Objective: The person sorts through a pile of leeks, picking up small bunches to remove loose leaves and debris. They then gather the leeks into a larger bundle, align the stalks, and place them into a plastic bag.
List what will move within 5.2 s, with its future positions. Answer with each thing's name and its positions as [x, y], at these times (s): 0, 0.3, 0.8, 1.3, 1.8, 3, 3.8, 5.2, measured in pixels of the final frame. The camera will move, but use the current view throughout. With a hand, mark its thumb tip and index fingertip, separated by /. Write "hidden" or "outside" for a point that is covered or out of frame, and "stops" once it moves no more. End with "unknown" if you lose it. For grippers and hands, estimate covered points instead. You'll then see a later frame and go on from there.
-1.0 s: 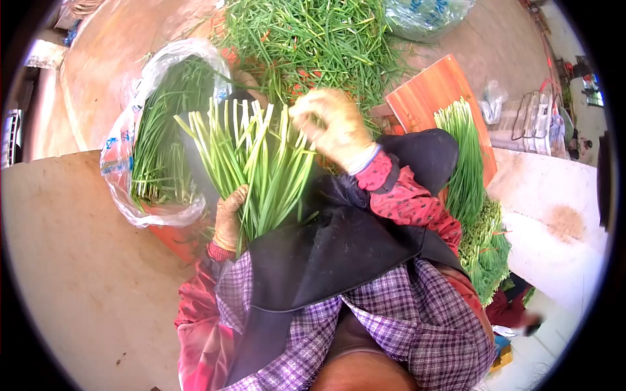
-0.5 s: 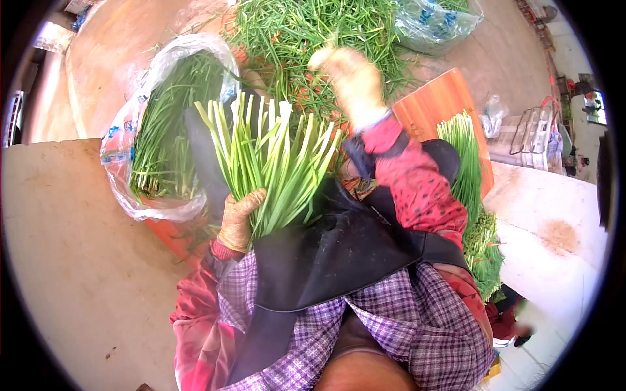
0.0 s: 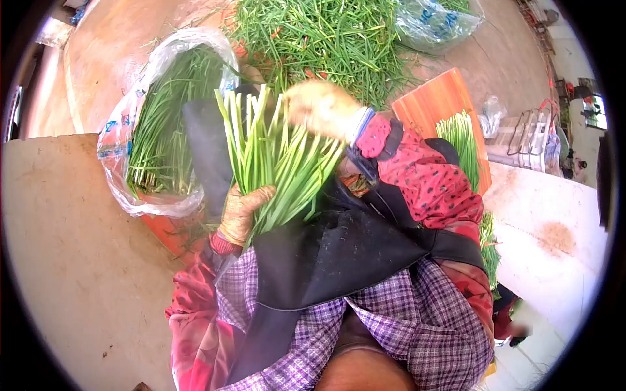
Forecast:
bunch of green leeks with pale stalks: [276, 166] [274, 166] [268, 168] [268, 166] [268, 165] [284, 166] [284, 167] [318, 84]
left hand: [270, 191]/[270, 171] [255, 186]/[259, 175] [249, 187]/[259, 178] [246, 186]/[255, 180] [253, 193]/[256, 175] [283, 160]/[297, 144] [276, 139]/[292, 142] [257, 162]/[267, 146]
right hand: [292, 110]/[292, 100] [332, 109]/[334, 87] [308, 151]/[310, 139] [353, 105]/[354, 82] [349, 124]/[336, 111] [329, 79]/[321, 76] [288, 102]/[279, 88] outside

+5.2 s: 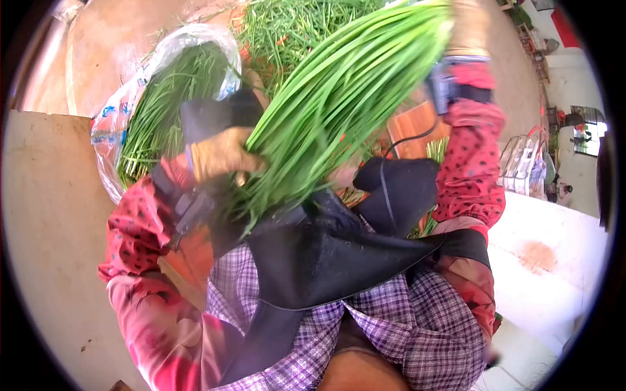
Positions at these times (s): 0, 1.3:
bunch of green leeks with pale stalks: [337, 98] [314, 65]
left hand: [264, 166]/[273, 151] [312, 120]/[336, 127]
right hand: outside [305, 176]/[302, 167]

